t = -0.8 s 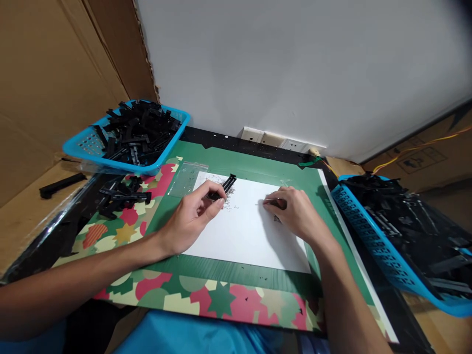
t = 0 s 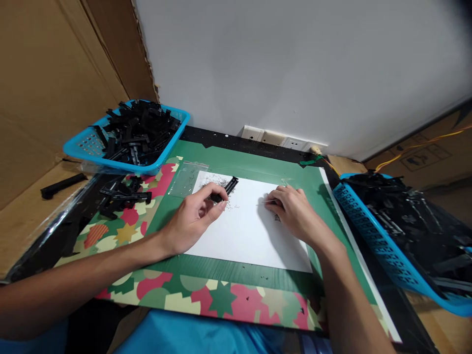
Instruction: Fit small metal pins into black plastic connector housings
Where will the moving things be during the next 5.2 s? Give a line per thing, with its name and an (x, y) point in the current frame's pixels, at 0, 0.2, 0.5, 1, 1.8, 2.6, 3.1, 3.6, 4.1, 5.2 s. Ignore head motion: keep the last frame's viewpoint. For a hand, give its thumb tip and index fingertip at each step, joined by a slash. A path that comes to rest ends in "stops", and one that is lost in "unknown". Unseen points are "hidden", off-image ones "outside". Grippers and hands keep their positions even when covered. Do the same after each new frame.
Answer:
black plastic connector housing: (226, 190) (227, 190) (227, 190) (229, 195) (227, 196) (234, 209) (232, 215) (232, 215) stops
thin metal insertion tool: (270, 201) (271, 196) (277, 193) (241, 212) (242, 198) (248, 198) (250, 208) (245, 209) stops
left hand: (226, 204)/(225, 201) (226, 204)/(225, 201) (226, 204)/(227, 202) (232, 211)/(234, 213) (234, 218)/(241, 193) (231, 212)/(233, 211) (228, 220)/(232, 221) stops
right hand: (269, 202)/(267, 207) (271, 196)/(271, 202) (272, 193)/(276, 197) (234, 213)/(237, 210) (246, 200)/(239, 195) (249, 197)/(246, 199) (248, 208)/(241, 213) (248, 211)/(239, 213) (247, 208)/(239, 212) (244, 209)/(238, 214)

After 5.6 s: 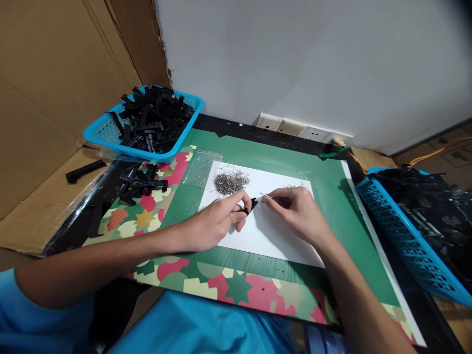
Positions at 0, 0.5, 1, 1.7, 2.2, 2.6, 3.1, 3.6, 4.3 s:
black plastic connector housing: (249, 206) (252, 207) (253, 208) (287, 202) outside hidden hidden hidden hidden
thin metal insertion tool: (264, 199) (276, 185) (274, 183) (273, 183) (263, 181) (255, 179) (276, 183) (292, 174) (316, 179)
left hand: (245, 215)/(249, 214) (246, 213)/(249, 215) (244, 216)/(249, 217) (286, 208)/(281, 203) outside outside (333, 160)/(329, 156) (176, 125)/(169, 118) (153, 116)/(150, 112)
right hand: (266, 198)/(261, 205) (269, 183)/(267, 192) (265, 187)/(263, 198) (270, 181)/(261, 184) unknown

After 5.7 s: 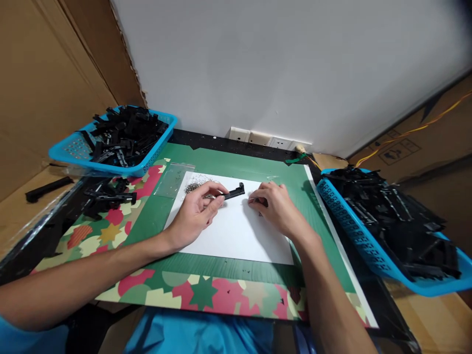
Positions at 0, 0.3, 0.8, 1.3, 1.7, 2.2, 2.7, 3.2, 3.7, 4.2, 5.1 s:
black plastic connector housing: (229, 195) (230, 194) (228, 193) (231, 204) (228, 207) (214, 190) (213, 192) (213, 205) stops
thin metal insertion tool: (252, 200) (250, 198) (252, 189) (246, 196) (247, 192) (241, 197) (237, 204) (226, 218) (222, 222) stops
left hand: (226, 197)/(226, 193) (226, 198)/(226, 193) (223, 194)/(227, 184) (231, 209)/(237, 199) (227, 210)/(234, 199) (213, 183)/(217, 194) (208, 176)/(218, 184) (214, 183)/(217, 199) stops
right hand: (253, 199)/(249, 205) (252, 198)/(248, 205) (247, 189)/(249, 187) (240, 196)/(242, 193) (244, 193)/(246, 192) (236, 201)/(240, 198) (233, 209)/(235, 206) (222, 222)/(224, 218) (217, 226)/(218, 223) (218, 226)/(220, 224) (225, 224)/(214, 229)

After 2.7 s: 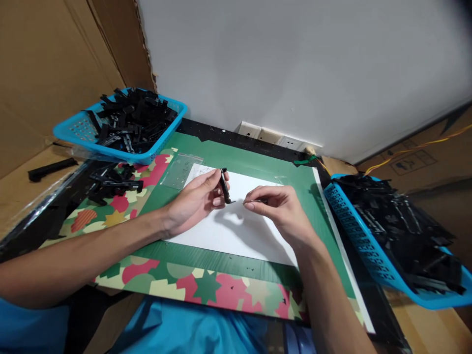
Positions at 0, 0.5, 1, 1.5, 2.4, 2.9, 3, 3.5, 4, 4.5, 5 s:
black plastic connector housing: (225, 187) (225, 201) (223, 203) (224, 202) (223, 201) (222, 195) (223, 194) (227, 188) (231, 197) (228, 188) (229, 189)
thin metal insertion tool: (249, 202) (239, 215) (234, 219) (236, 218) (236, 220) (232, 222) (234, 220) (246, 207) (265, 191) (247, 200) (251, 200)
left hand: (222, 170)/(230, 179) (227, 178)/(229, 195) (229, 181)/(230, 194) (228, 180)/(229, 193) (228, 180)/(230, 193) (224, 173)/(226, 188) (223, 172)/(225, 186) (221, 179)/(226, 184) (237, 201)/(239, 201) (232, 196)/(238, 196) (234, 196)/(239, 198)
right hand: (244, 206)/(247, 203) (235, 219)/(236, 215) (230, 223)/(229, 220) (231, 223)/(232, 220) (236, 221)/(225, 225) (232, 216)/(223, 214) (232, 213)/(225, 210) (244, 200)/(241, 195) (261, 190)/(259, 198) (247, 204)/(242, 201) (247, 203)/(245, 205)

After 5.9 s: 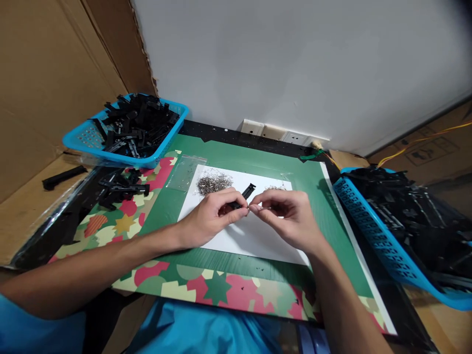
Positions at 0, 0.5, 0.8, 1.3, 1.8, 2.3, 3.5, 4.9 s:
black plastic connector housing: (244, 196) (244, 195) (244, 196) (240, 202) (243, 209) stops
thin metal insertion tool: (256, 206) (255, 206) (254, 204) (265, 199) (257, 204) (253, 206) (253, 205) (255, 202)
left hand: (249, 209)/(249, 214) (248, 206)/(247, 212) (248, 206)/(245, 214) (246, 205)/(241, 215) (246, 216)/(241, 222) stops
right hand: (252, 207)/(251, 210) (251, 209)/(249, 211) (249, 207)/(248, 212) (262, 199)/(261, 207) (257, 207)/(255, 215) (257, 209)/(252, 216) (252, 206)/(249, 211) (253, 201)/(253, 208)

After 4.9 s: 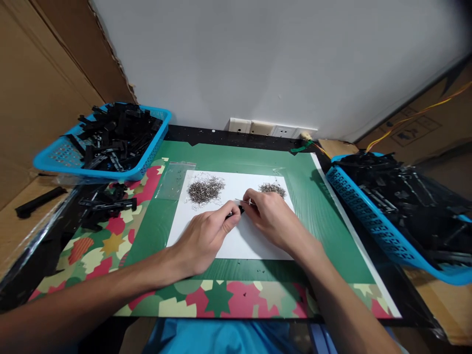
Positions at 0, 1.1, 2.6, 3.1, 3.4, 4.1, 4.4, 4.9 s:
black plastic connector housing: (235, 211) (232, 205) (235, 210) (237, 209) (238, 209) (239, 209) (239, 209) (233, 202)
thin metal insertion tool: (249, 203) (245, 203) (247, 206) (255, 200) (260, 187) (253, 186) (253, 187) (290, 165)
left hand: (238, 214)/(234, 224) (235, 207)/(232, 216) (237, 216)/(233, 221) (240, 215)/(234, 224) (240, 217)/(234, 225) (239, 219)/(233, 226) (237, 218)/(232, 226) (236, 210)/(234, 200)
right hand: (247, 201)/(247, 209) (244, 204)/(239, 207) (250, 209)/(258, 223) (257, 203)/(255, 212) (257, 186)/(250, 190) (244, 188)/(247, 204) (246, 190)/(248, 207) (288, 170)/(277, 169)

